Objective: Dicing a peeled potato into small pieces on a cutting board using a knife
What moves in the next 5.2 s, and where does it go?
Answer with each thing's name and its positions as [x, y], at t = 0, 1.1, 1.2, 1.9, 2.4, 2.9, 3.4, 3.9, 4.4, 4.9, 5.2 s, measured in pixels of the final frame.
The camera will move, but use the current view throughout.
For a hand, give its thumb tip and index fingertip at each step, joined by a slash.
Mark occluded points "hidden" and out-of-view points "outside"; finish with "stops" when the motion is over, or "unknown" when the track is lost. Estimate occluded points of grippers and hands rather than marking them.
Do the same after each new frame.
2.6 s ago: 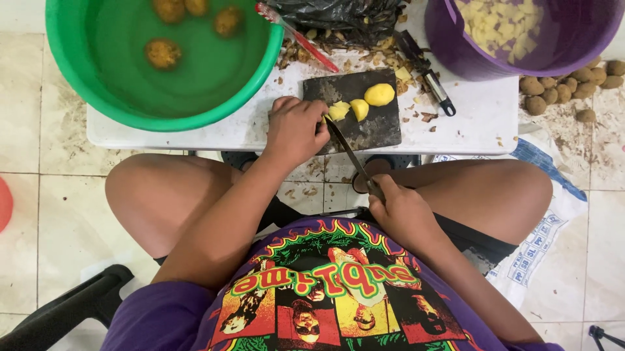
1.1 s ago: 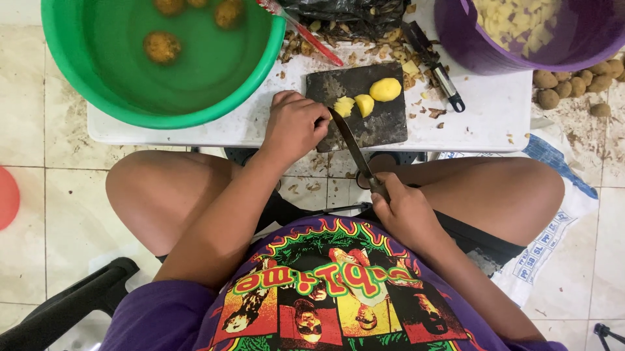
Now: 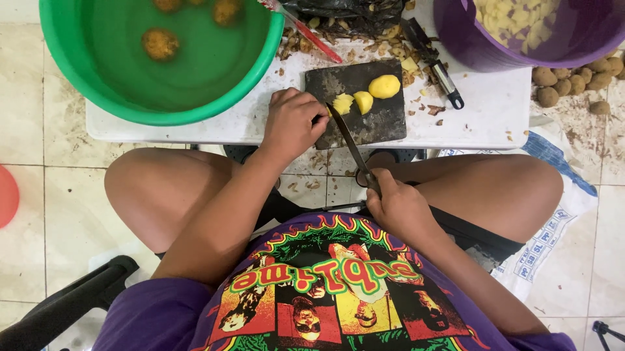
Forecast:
kitchen knife: [355, 153] [365, 165] [366, 164] [398, 146] [412, 137] [406, 138] [410, 137] [419, 135] stops
bunch of thin potato slices: [342, 103] [340, 105] [340, 105] [346, 109] [350, 107] [353, 115] [350, 105] hidden hidden hidden hidden
left hand: [324, 116]/[323, 117] [325, 111]/[327, 106] [325, 112]/[327, 105] [340, 120]/[352, 97] [345, 120]/[351, 102] [347, 120]/[359, 112] [348, 110]/[359, 107] unknown
right hand: [370, 193]/[374, 175] [386, 207]/[389, 190] [388, 207]/[390, 189] [411, 188]/[410, 172] [420, 177]/[416, 162] [417, 179]/[414, 161] [422, 180]/[416, 161] [430, 176]/[422, 160] [430, 179]/[426, 161] [434, 175]/[429, 158] [433, 170]/[427, 154]

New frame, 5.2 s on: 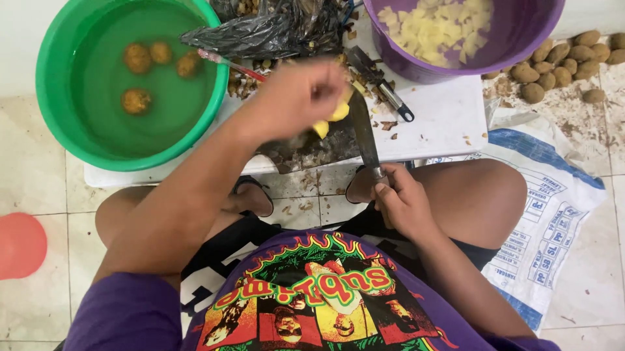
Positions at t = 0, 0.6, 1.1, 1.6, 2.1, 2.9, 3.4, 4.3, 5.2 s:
kitchen knife: [368, 149] [375, 144] [370, 146] [346, 160] [312, 160] [309, 162] [311, 163] [318, 166] [313, 170]
peeled potato half: [320, 128] [319, 128] [302, 129] [289, 139] [299, 138] [300, 138] [296, 140] [299, 143] [296, 148]
left hand: [325, 116]/[334, 97] [326, 141]/[323, 113] [300, 139]/[308, 112] [283, 148]/[287, 121] [289, 144]/[288, 133] [289, 145]/[287, 133] [278, 151]/[289, 127] [288, 147]/[289, 140] [286, 147]/[286, 148]
right hand: [381, 183]/[376, 168] [385, 182]/[381, 168] [380, 183]/[377, 169] [358, 196]/[361, 177] [329, 200]/[332, 178] [327, 200]/[332, 180] [326, 200]/[332, 181] [330, 195]/[338, 185] [329, 203]/[334, 189]

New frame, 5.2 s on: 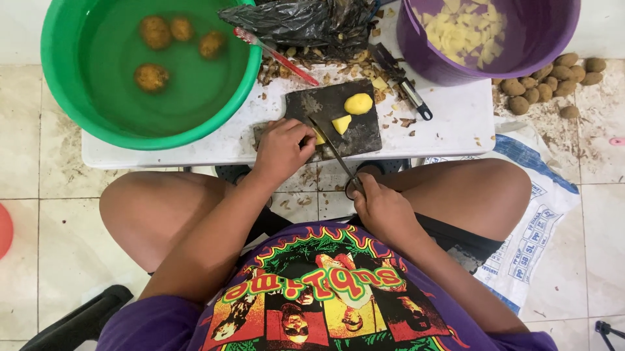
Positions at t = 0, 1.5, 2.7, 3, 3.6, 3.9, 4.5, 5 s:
right hand: [357, 193]/[358, 179] [362, 199]/[368, 187] [356, 203]/[360, 191] [359, 199]/[362, 187] [357, 202]/[361, 189] [356, 201]/[361, 189] [351, 199]/[356, 187] [356, 208]/[362, 198]

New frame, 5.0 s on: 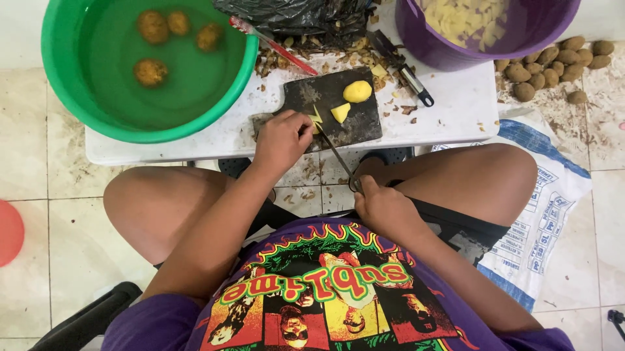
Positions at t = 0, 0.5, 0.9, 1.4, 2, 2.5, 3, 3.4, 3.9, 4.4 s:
left hand: [308, 124]/[309, 125] [308, 127]/[313, 107] [311, 130]/[319, 115] [309, 127]/[308, 120] [307, 126]/[306, 124] [309, 126]/[309, 121] [307, 127]/[309, 108] [309, 129]/[318, 113] [309, 128]/[308, 124] [308, 128]/[306, 125]
right hand: [357, 196]/[363, 186] [361, 192]/[367, 177] [362, 187]/[367, 166] [355, 185]/[362, 172] [350, 183]/[354, 174] [358, 193]/[363, 183] [361, 187]/[369, 172] [363, 185]/[370, 166] [355, 186]/[362, 174] [353, 184]/[358, 175]

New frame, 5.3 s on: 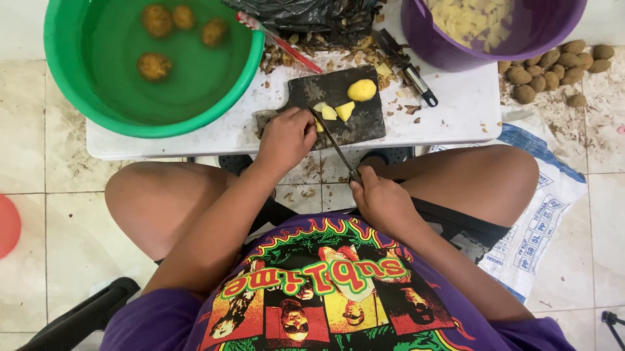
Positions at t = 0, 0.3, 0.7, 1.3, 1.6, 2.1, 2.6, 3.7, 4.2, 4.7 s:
kitchen knife: [337, 148] [336, 148] [341, 153] [346, 151] [344, 152] [342, 150] [342, 150] [341, 157] [342, 156] [351, 155]
right hand: [354, 186]/[360, 177] [355, 185]/[361, 178] [361, 190]/[368, 181] [364, 189]/[371, 179] [360, 187]/[367, 179] [361, 187]/[369, 179] [361, 187]/[367, 177] [358, 189]/[363, 181] [360, 190]/[368, 186] [367, 191]/[374, 183]

